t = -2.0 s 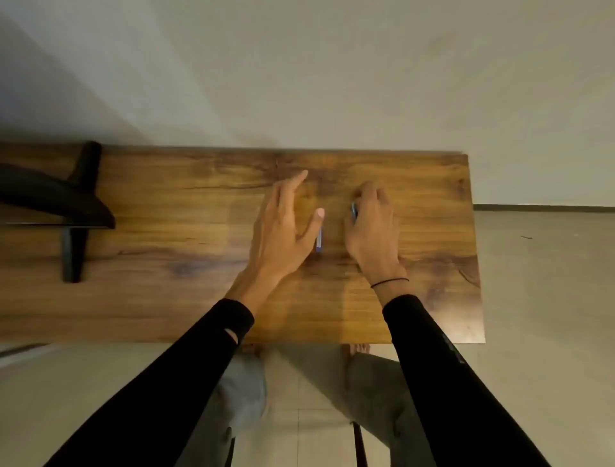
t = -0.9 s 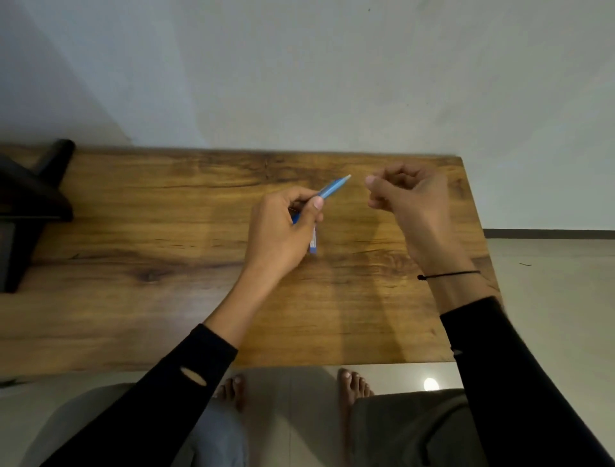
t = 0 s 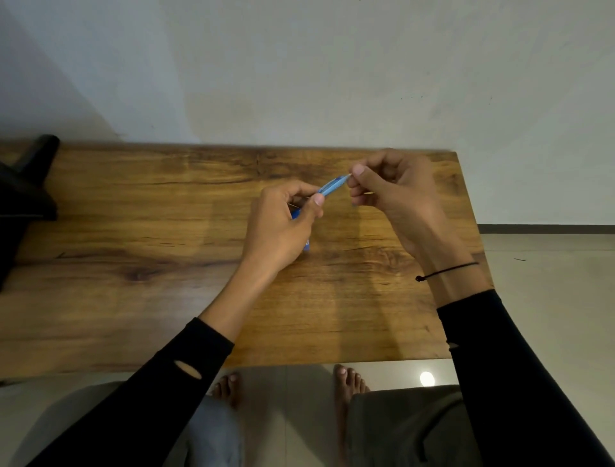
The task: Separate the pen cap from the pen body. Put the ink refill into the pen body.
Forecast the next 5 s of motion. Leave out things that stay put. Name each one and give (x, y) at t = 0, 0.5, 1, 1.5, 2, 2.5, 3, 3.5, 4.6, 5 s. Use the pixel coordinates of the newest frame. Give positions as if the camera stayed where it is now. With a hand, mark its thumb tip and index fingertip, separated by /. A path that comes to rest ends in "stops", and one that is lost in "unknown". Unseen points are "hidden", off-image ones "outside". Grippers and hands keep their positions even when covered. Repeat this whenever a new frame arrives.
blue mechanical pencil: (313, 198) (312, 198) (291, 199) (275, 200) stops
clear lead refill tube: (307, 237) (307, 237) (307, 237) (307, 237) (312, 213) (319, 217) (350, 195) (326, 185) (360, 155) (360, 210)
square blue tube cap: hidden hidden (306, 208) (306, 208) (299, 192) (304, 198) (320, 230) stops
tiny white eraser plug: (350, 175) (361, 195) (371, 213) stops
left hand: (319, 195)/(325, 192) (317, 195)/(324, 195) (296, 193)/(299, 187) (288, 195)/(286, 181) (298, 175)/(298, 185) (304, 179)/(302, 194) (325, 217)/(318, 222) (243, 160)/(324, 165) (221, 156)/(318, 145) (207, 151)/(300, 135)
right hand: (357, 170)/(354, 173) (370, 177)/(369, 188) (382, 191)/(384, 196) (295, 226)/(317, 219) (309, 215)/(322, 214) (318, 218)/(330, 216) (348, 197)/(356, 198) (337, 190)/(338, 183) (380, 158)/(367, 150) (367, 211)/(363, 206)

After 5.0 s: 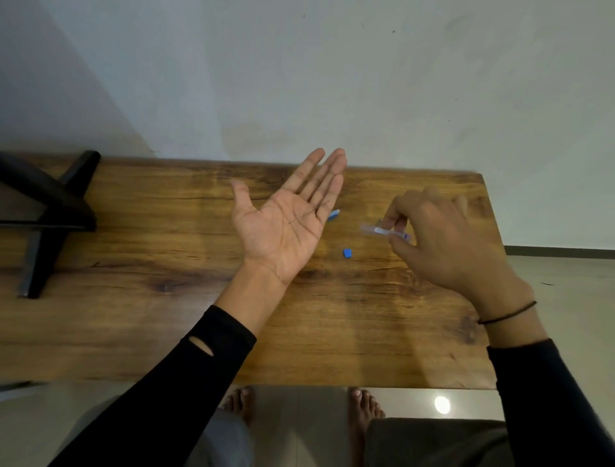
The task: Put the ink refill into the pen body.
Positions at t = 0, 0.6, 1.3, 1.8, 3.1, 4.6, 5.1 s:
blue mechanical pencil: (329, 217) (329, 217) (329, 217) (329, 217) (373, 192) (368, 200) (368, 200)
clear lead refill tube: (385, 232) (377, 254) stops
tiny white eraser plug: (396, 234) (396, 234) (396, 234) (396, 234) (396, 234) (396, 234) (388, 212)
thin pencil lead refill: (306, 224) (310, 226) (320, 229) (358, 192) (381, 170) hidden hidden
left hand: (238, 171)/(328, 157) (245, 168)/(334, 162) (262, 173)/(349, 178) (321, 170)/(328, 173) (365, 202)/(360, 193) stops
right hand: (392, 233)/(388, 228) (373, 232)/(379, 227) (332, 231)/(334, 223) (360, 195)/(361, 193) (394, 157)/(395, 159) (395, 237)/(399, 231) (398, 214)/(399, 206)

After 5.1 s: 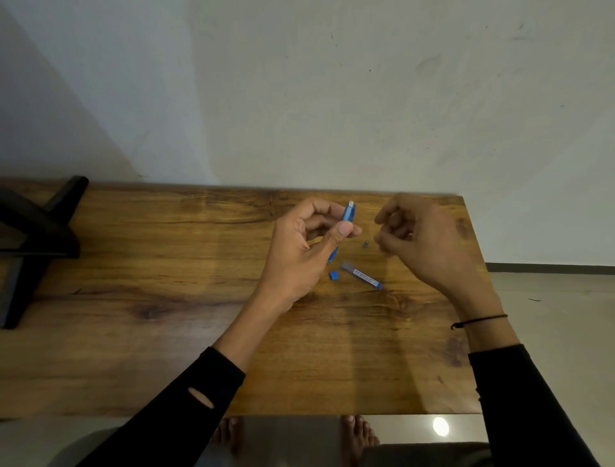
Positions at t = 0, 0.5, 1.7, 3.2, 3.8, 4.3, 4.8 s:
blue mechanical pencil: (341, 232) (344, 233) (344, 231) (342, 226) (343, 226) (346, 216) (492, 160)
small translucent pencil end cap: (365, 245) (365, 245) (365, 245) (356, 201) (355, 205) (361, 192) (561, 77)
tiny white eraser plug: (370, 236) (355, 205) hidden (353, 206) hidden hidden hidden
left hand: (348, 224)/(343, 214) (349, 226)/(345, 217) (350, 225)/(346, 213) (350, 221)/(343, 212) (348, 222)/(342, 213) (347, 213)/(345, 205) (403, 218)/(402, 206)
right hand: (382, 236)/(381, 229) (363, 202)/(363, 199) (358, 214)/(356, 206) (372, 198)/(354, 194) (362, 207)/(357, 202) (351, 199)/(342, 204) (560, 81)/(489, 150)

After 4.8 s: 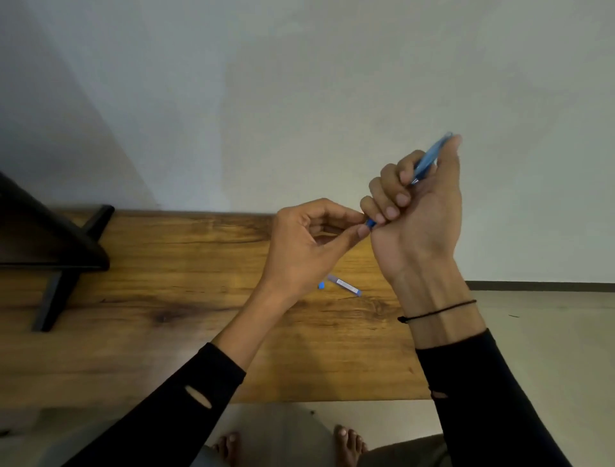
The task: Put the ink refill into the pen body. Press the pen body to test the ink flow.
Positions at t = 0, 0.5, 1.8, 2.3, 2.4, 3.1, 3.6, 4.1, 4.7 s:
blue mechanical pencil: (404, 187) (533, 107) (505, 104) (508, 107) (505, 113) (497, 121) (493, 120) (486, 120) (491, 123)
small translucent pencil end cap: (448, 137) outside outside outside outside outside outside outside outside
left hand: (364, 230)/(361, 220) (290, 162)/(292, 161) (317, 181)/(321, 176) (320, 184)/(325, 177) (319, 183)/(324, 177) (323, 187)/(327, 180) (325, 188)/(329, 181) stops
right hand: (448, 139)/(407, 181) outside/(585, 100) outside/(563, 81) outside/(573, 83) outside/(579, 84) outside/(562, 90) outside/(553, 94) outside/(540, 95) outside/(553, 95)

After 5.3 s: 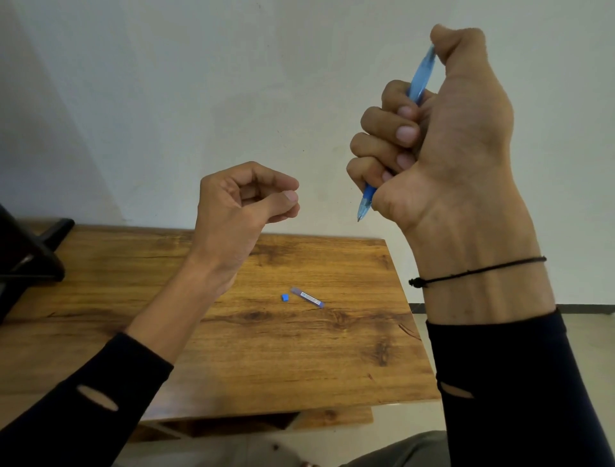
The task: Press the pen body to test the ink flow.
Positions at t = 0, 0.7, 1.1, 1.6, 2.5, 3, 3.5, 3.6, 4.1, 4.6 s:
blue mechanical pencil: (397, 133) (370, 134) (379, 144) (382, 149) (389, 147) (390, 146) (389, 146) (394, 142) (397, 141) (400, 140)
small translucent pencil end cap: (433, 49) (394, 43) (408, 65) (418, 74) (428, 72) (428, 68) (428, 70) (435, 65) (441, 64) (445, 64)
right hand: (430, 35)/(423, 113) (395, 35)/(386, 107) (404, 58)/(405, 115) (414, 65)/(417, 119) (422, 66)/(423, 118) (424, 64)/(424, 116) (424, 61)/(427, 114) (429, 59)/(429, 114) (436, 57)/(438, 110) (440, 58)/(439, 110)

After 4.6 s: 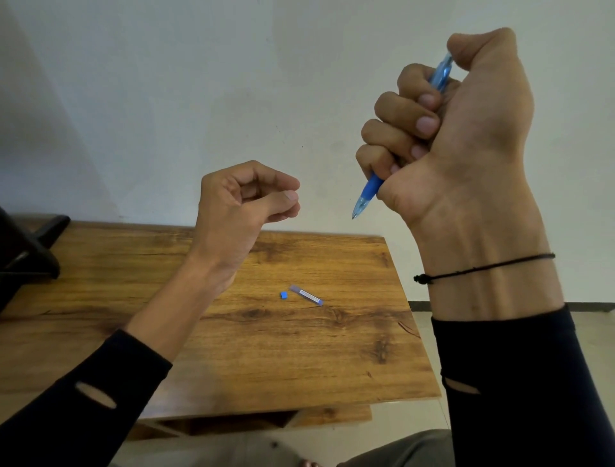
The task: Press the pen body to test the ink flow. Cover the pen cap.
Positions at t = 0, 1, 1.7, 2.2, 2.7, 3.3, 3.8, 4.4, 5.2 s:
blue mechanical pencil: (403, 135) (397, 136) (392, 144) (402, 141) (404, 138) (403, 139) (339, 174) (327, 214) (335, 288)
small translucent pencil end cap: (450, 57) (441, 57) (434, 65) (449, 64) (452, 61) (450, 64) (355, 114) (329, 172) (325, 261)
left hand: (290, 198)/(293, 189) (290, 197)/(295, 188) (293, 195)/(297, 187) (294, 196)/(297, 187) (293, 197)/(297, 188) (294, 197)/(298, 188) (320, 208)/(321, 217) (315, 238)/(318, 244) (296, 240)/(298, 244)
right hand: (444, 51)/(443, 103) (436, 50)/(436, 106) (428, 58)/(427, 113) (441, 57)/(440, 108) (447, 53)/(443, 107) (448, 59)/(434, 106) (346, 128)/(335, 137) (314, 214)/(326, 221) (318, 282)/(332, 271)

